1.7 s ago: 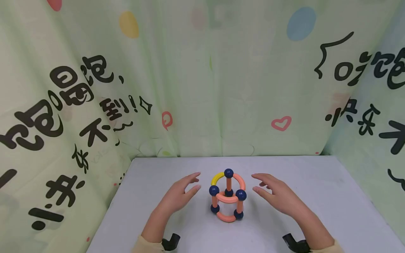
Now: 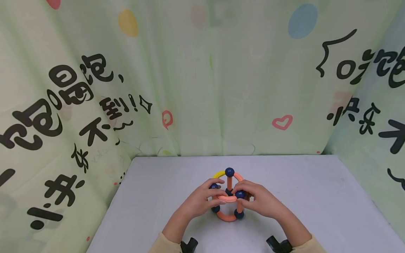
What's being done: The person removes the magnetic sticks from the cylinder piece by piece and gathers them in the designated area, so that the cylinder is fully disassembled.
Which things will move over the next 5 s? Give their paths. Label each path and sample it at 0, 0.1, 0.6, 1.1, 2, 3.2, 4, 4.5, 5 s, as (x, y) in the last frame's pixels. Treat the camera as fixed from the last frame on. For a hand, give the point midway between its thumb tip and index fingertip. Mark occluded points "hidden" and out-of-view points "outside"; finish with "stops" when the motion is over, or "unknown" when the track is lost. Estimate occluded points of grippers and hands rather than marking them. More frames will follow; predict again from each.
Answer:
curved pink magnetic stick: (227, 199) (227, 200) (227, 200) (227, 201) (221, 201) (220, 200) (231, 202) (235, 203) (234, 203)
dark blue magnetic ball: (215, 188) (215, 188) (213, 188) (214, 189) (214, 189) (214, 188) (223, 193) (227, 195) (226, 195)
straight pink magnetic stick: (215, 200) (215, 200) (215, 200) (215, 200) (215, 200) (215, 200) (224, 205) (227, 206) (227, 207)
left hand: (231, 198) (231, 199) (230, 194) (226, 187) (226, 187) (222, 185) (228, 190) (230, 192) (227, 187)
right hand: (239, 195) (239, 195) (239, 193) (241, 189) (242, 193) (243, 193) (249, 187) (251, 185) (252, 185)

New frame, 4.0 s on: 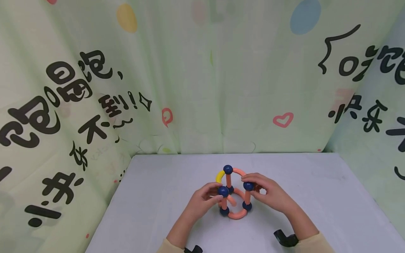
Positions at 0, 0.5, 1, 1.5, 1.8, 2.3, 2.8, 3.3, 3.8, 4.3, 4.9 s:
curved pink magnetic stick: (231, 200) (235, 201) (234, 202) (234, 202) (235, 201) (236, 201) (238, 202) (250, 205) (269, 200) stops
left hand: (228, 188) (230, 190) (227, 186) (233, 192) (233, 192) (233, 192) (233, 191) (231, 186) (224, 174) (228, 179) (232, 185)
right hand: (250, 185) (251, 183) (253, 183) (239, 195) (236, 197) (234, 197) (237, 198) (251, 203) (267, 197) stops

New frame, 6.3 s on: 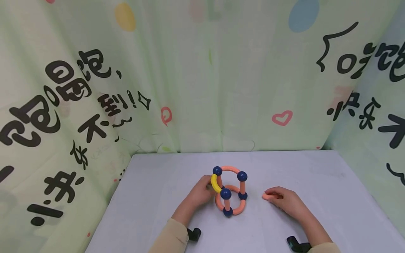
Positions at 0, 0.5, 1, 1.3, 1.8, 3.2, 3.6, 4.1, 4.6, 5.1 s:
left hand: (226, 184) (222, 175) (227, 179) (227, 182) (226, 187) stops
right hand: (270, 194) (261, 187) (239, 191) (230, 190) (227, 193) (228, 192) stops

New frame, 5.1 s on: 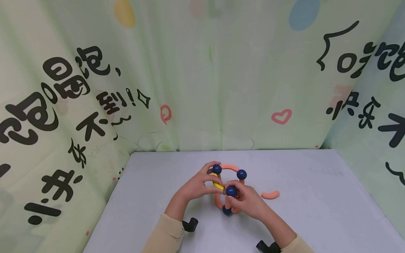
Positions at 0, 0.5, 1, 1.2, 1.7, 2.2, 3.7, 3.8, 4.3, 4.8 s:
dark blue magnetic ball: (232, 190) (232, 191) (230, 190) (230, 190) (230, 190) (230, 190) (265, 183) (269, 183) (271, 187) (271, 187)
left hand: (227, 188) (228, 184) (227, 175) (220, 167) (223, 181) (226, 186) stops
right hand: (230, 192) (230, 192) (229, 191) (229, 190) (230, 190) (230, 190) (266, 179) (269, 180) (272, 184) (272, 184)

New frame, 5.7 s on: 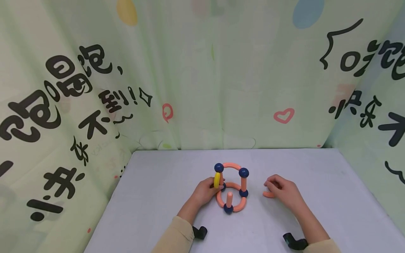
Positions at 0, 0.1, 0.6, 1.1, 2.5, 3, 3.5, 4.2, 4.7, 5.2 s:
straight pink magnetic stick: (230, 200) (230, 200) (230, 200) (230, 200) (232, 201) (255, 194) (275, 185) (285, 187) stops
right hand: (269, 182) (263, 185) (239, 195) (233, 199) (235, 197) (257, 188) (279, 178) (286, 179) (285, 181) (285, 183)

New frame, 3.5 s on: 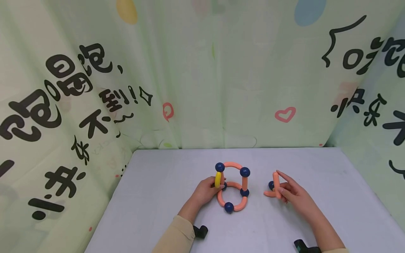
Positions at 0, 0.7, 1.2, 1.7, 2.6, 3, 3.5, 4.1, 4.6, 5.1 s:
straight pink magnetic stick: (277, 185) (286, 186) stops
left hand: (230, 183) (229, 182) (229, 181) (229, 181) (229, 181) (229, 181) (230, 181) (229, 181) (228, 180) (219, 170)
right hand: (280, 177) (287, 178) (286, 181) (286, 182) (282, 176) (269, 173) (254, 171) (247, 171) stops

